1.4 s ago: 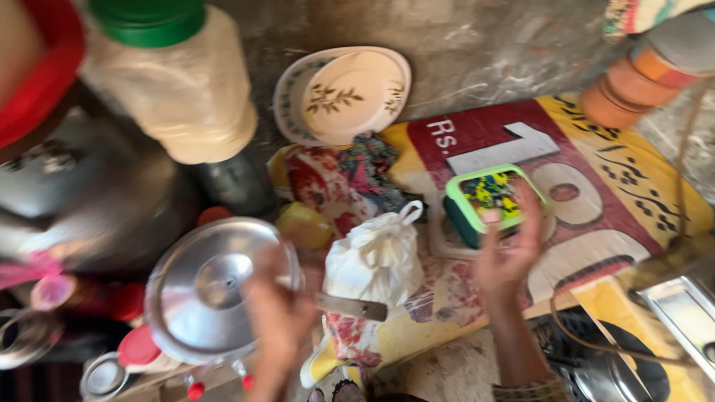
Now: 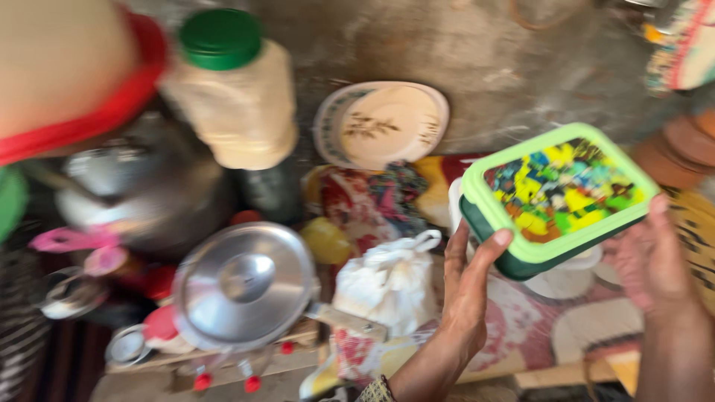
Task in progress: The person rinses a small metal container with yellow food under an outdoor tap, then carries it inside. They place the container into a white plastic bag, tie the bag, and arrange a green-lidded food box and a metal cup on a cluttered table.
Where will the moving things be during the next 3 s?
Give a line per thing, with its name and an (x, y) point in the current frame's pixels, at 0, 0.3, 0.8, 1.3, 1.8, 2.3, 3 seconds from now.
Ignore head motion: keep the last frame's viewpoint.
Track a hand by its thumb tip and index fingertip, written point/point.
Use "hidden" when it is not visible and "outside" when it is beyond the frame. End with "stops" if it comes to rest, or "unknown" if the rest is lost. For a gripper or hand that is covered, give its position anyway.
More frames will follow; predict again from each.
green-lidded lunch box stacked on a clear plastic container: (555, 203) (385, 188) (208, 254) (208, 255) (209, 255) (177, 277) (177, 277)
left hand: (501, 239)/(463, 224) (308, 258)/(304, 233) (120, 307)/(163, 275) (114, 311)/(158, 277) (117, 316)/(151, 288) (64, 356)/(104, 311) outside
right hand: (659, 201)/(609, 200) (492, 156)/(455, 166) (285, 209)/(283, 207) (285, 216)/(286, 207) (300, 222)/(309, 204) (231, 282)/(245, 228) outside

